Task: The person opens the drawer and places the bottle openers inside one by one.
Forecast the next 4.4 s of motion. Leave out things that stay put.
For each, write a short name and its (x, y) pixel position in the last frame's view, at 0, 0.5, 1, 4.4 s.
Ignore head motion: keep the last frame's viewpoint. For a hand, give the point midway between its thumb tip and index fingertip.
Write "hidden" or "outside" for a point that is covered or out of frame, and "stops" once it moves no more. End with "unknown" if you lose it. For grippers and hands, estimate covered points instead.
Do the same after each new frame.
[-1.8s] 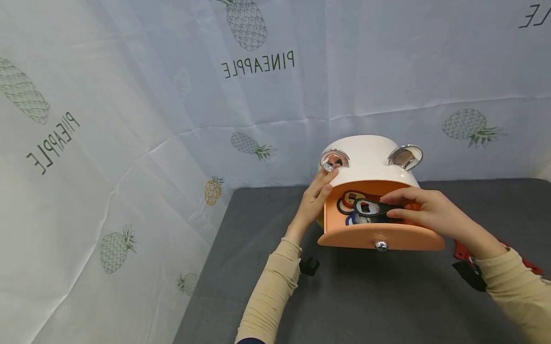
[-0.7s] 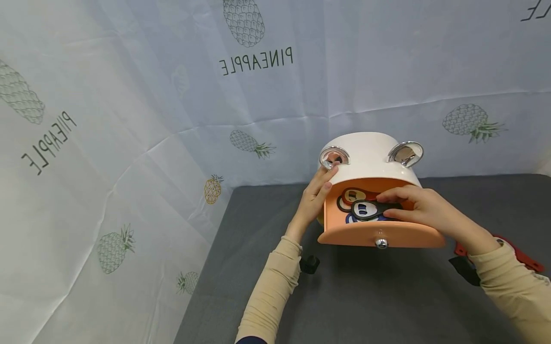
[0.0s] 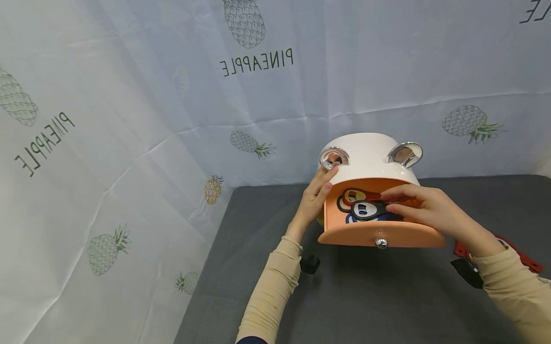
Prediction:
red bottle opener: hidden hidden (498, 257) (501, 246)
right hand: (389, 204) (406, 200) (437, 201) (520, 248)

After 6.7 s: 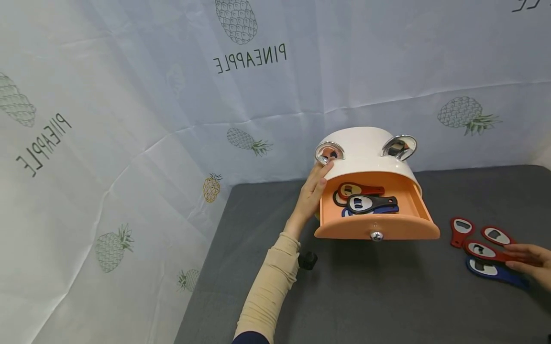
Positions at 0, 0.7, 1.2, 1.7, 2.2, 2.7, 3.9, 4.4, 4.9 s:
orange drawer: (376, 220) (376, 220) (376, 220) (376, 220) (376, 220) (375, 220) (368, 191) (367, 186) (367, 186)

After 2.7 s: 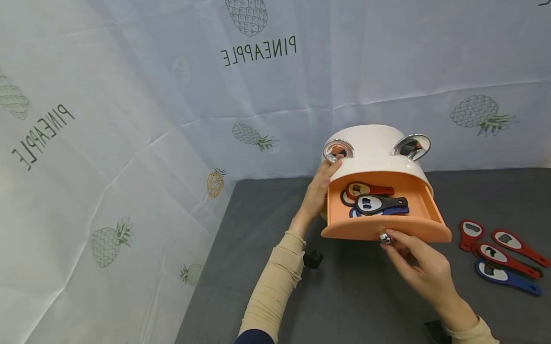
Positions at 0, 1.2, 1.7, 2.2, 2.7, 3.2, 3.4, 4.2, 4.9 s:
orange drawer: (385, 221) (378, 191) (376, 186) stops
yellow drawer: hidden (373, 211) (373, 211) (373, 211) (373, 211) (373, 210) (373, 210) (378, 215) (381, 227)
right hand: (391, 246) (377, 203) (377, 197) (381, 199) (380, 219) (377, 221) (377, 222) (379, 231) (383, 252)

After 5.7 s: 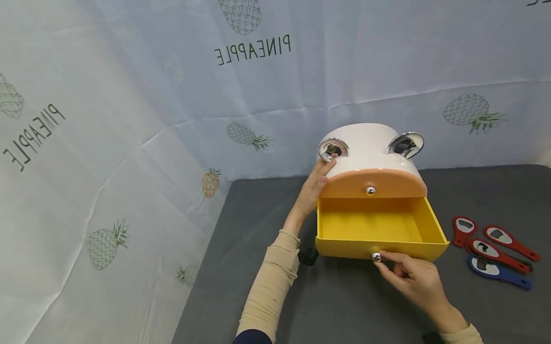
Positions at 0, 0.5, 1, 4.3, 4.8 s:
red bottle opener: (498, 254) (498, 254) (498, 254) hidden (502, 240)

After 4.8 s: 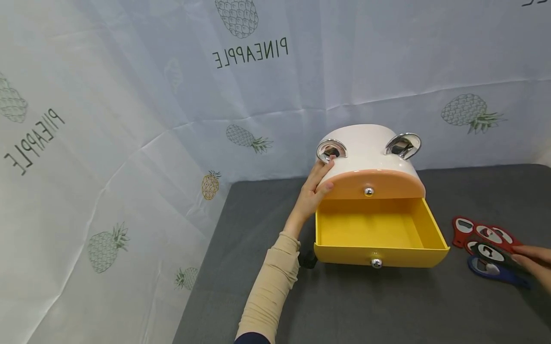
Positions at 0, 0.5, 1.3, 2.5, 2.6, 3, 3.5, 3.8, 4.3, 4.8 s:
red bottle opener: (501, 240) (471, 229) (413, 207) (364, 223) (364, 225) (365, 229) stops

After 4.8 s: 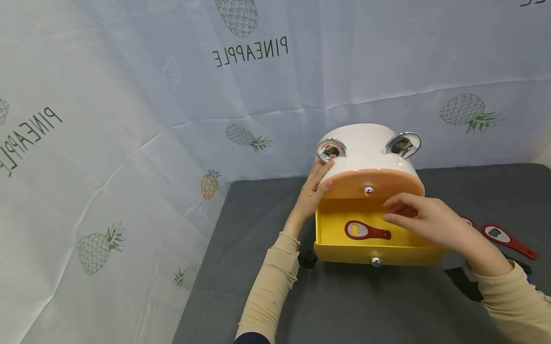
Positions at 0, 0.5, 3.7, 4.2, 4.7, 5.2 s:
black bottle opener: (498, 255) (498, 255) hidden hidden (502, 239) (496, 222)
right hand: (389, 217) (433, 202) unknown

